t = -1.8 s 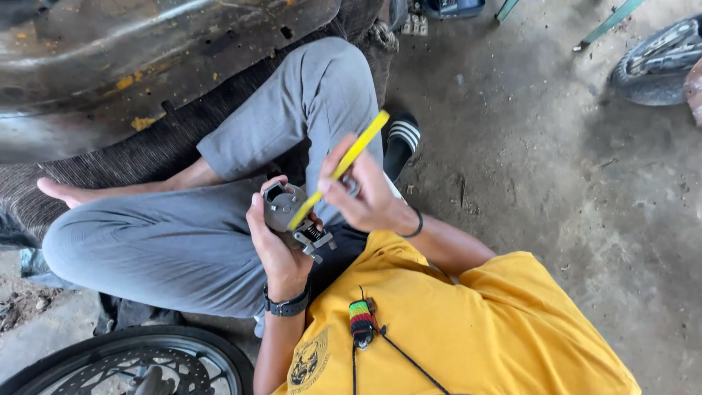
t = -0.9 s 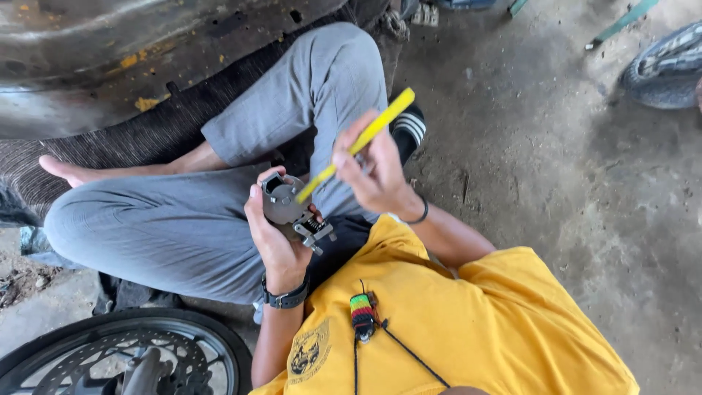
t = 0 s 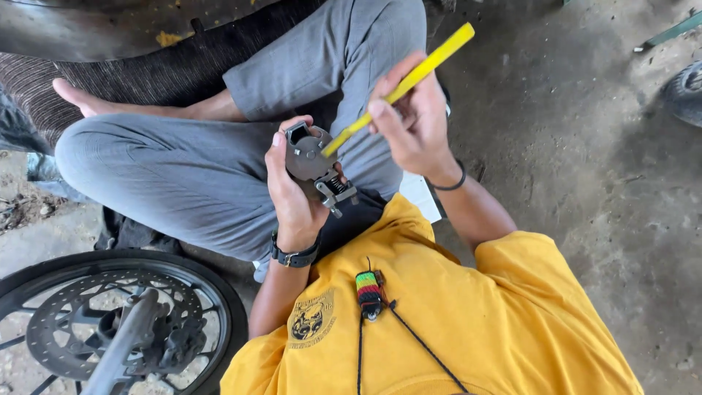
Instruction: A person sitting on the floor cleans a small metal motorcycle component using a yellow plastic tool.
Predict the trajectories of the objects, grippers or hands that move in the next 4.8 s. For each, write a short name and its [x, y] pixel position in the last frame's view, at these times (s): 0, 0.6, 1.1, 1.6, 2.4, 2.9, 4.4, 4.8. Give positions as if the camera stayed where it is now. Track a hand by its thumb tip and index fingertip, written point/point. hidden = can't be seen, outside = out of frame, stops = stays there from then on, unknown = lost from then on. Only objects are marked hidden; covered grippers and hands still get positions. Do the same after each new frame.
metal motorcycle part with spring: [313, 160] [312, 165] [310, 170] [307, 175] stops
yellow plastic toothbrush: [397, 92] [387, 120] [391, 115] [389, 115] [378, 121] [374, 123] [371, 132] [383, 120]
left hand: [275, 139]/[306, 121] [270, 137]/[302, 123] [268, 141]/[299, 128] [269, 147]/[299, 132] [265, 150]/[294, 133] [264, 154]/[294, 136] [265, 155]/[297, 137] [271, 154]/[301, 138]
right hand: [371, 111]/[385, 94] [366, 123]/[377, 117] [367, 127]/[372, 119] [365, 127]/[373, 119] [355, 123]/[365, 118] [343, 137]/[365, 122] [346, 136]/[368, 124] [352, 134]/[371, 124]

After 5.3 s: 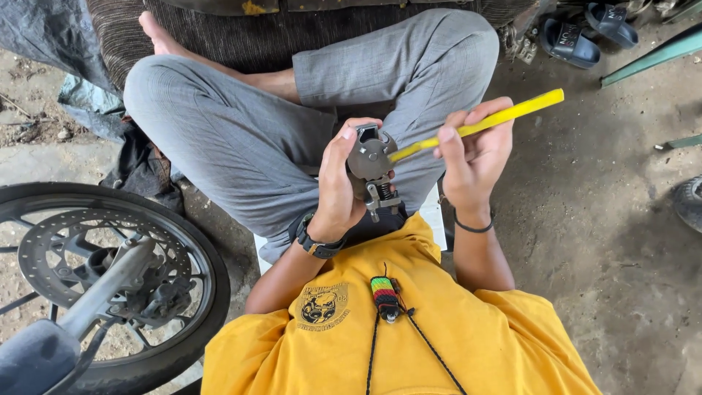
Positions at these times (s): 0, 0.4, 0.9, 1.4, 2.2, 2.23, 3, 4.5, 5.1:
yellow plastic toothbrush: [475, 126] [457, 140] [464, 139] [460, 136] [479, 125] [480, 125] [487, 124] [463, 136] [453, 137]
right hand: [441, 131]/[461, 128] [429, 142]/[451, 138] [435, 140]/[456, 136] [429, 138]/[451, 133] [441, 134]/[464, 126] [443, 132]/[465, 125] [452, 128]/[473, 121] [440, 131]/[459, 128] [426, 139]/[446, 135]

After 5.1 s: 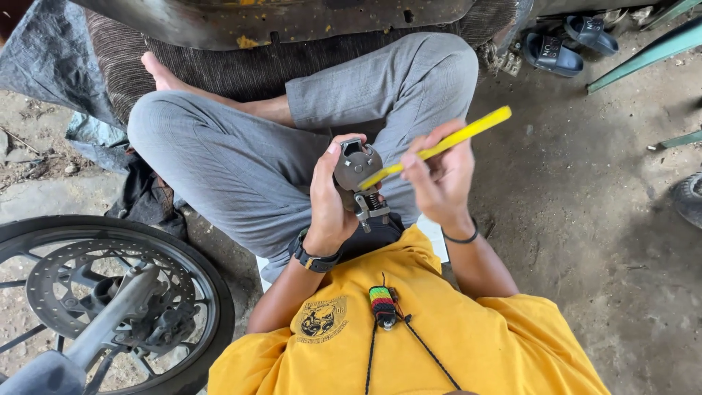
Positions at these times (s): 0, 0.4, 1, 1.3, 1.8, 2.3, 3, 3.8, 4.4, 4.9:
yellow plastic toothbrush: [435, 148] [442, 142] [436, 147] [439, 142] [436, 150] [432, 154] [451, 136] [448, 135] [455, 136] [451, 143]
right hand: [410, 151]/[430, 146] [417, 144]/[435, 137] [414, 147]/[434, 142] [413, 148]/[431, 142] [415, 151]/[435, 146] [411, 151]/[432, 147] [429, 134]/[446, 131] [423, 136]/[441, 133] [428, 139]/[447, 135] [421, 147]/[441, 141]

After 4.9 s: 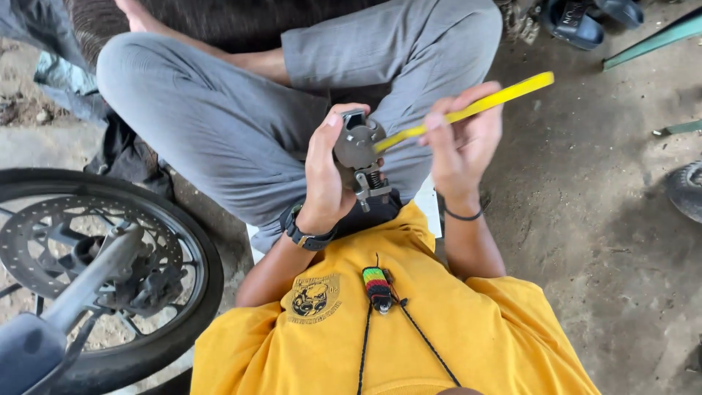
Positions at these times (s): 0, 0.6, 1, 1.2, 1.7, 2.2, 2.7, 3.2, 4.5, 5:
yellow plastic toothbrush: [463, 113] [454, 118] [440, 129] [440, 129] [452, 121] [451, 119] [443, 128] [450, 132] [457, 124] [471, 112]
right hand: [430, 116]/[452, 110] [420, 126]/[442, 116] [414, 129]/[437, 123] [419, 126]/[442, 122] [424, 122]/[444, 117] [421, 121]/[442, 118] [419, 124]/[443, 121] [426, 127]/[449, 118] [433, 121]/[453, 113] [441, 112]/[461, 109]

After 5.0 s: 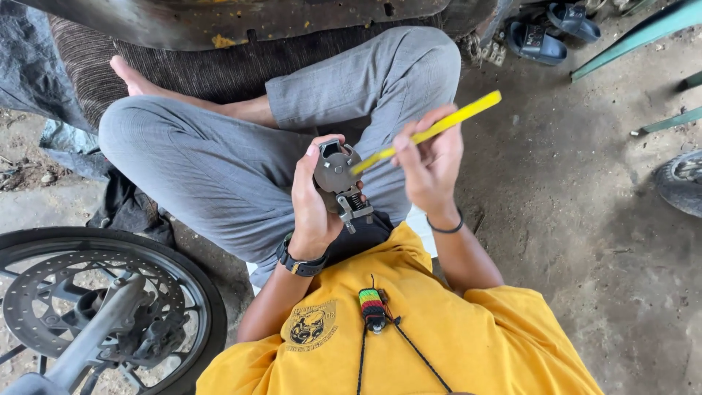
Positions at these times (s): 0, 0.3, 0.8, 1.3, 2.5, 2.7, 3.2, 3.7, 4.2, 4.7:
metal motorcycle part with spring: [340, 176] [339, 173] [343, 173] [342, 173] [349, 182] stops
yellow plastic toothbrush: [426, 134] [417, 139] [429, 134] [419, 138] [423, 114] [418, 120] [416, 120] [422, 118] [417, 117] [414, 118]
left hand: [309, 145]/[338, 137] [309, 144]/[339, 135] [312, 144]/[344, 134] [314, 144]/[345, 134] [333, 147]/[363, 147] [335, 150]/[363, 149] [336, 151]/[362, 151] [338, 151]/[365, 150] [336, 150]/[361, 149] [332, 149]/[360, 148]
right hand: [399, 136]/[417, 132] [395, 139]/[412, 132] [401, 134]/[424, 121] [393, 138]/[416, 122] [389, 149]/[408, 117] [386, 153]/[406, 124] [387, 152]/[407, 118] [397, 144]/[417, 113] [390, 141]/[412, 111] [387, 143]/[409, 113]

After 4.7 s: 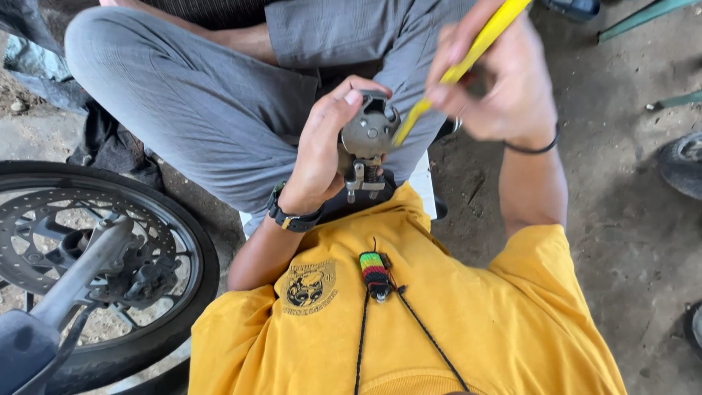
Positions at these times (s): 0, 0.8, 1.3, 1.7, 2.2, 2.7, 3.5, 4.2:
metal motorcycle part with spring: [369, 138] [366, 140] [363, 139] [361, 137] [360, 137] [361, 138] [358, 124] [354, 122]
yellow plastic toothbrush: [461, 66] [448, 73] [438, 72] [444, 67] [447, 68] [443, 73] [469, 58] [476, 67]
left hand: [355, 95]/[387, 99] [354, 96]/[385, 99] [353, 96]/[385, 100] [347, 93]/[380, 96] [344, 92]/[378, 94] [345, 92]/[379, 97] [335, 86]/[372, 81] [325, 86]/[362, 74]
right hand: [421, 95]/[457, 58] [411, 107]/[439, 67] [408, 106]/[428, 72] [410, 90]/[442, 52] [412, 98]/[442, 56] [408, 104]/[437, 64] [431, 73]/[468, 46] [428, 83]/[459, 64]

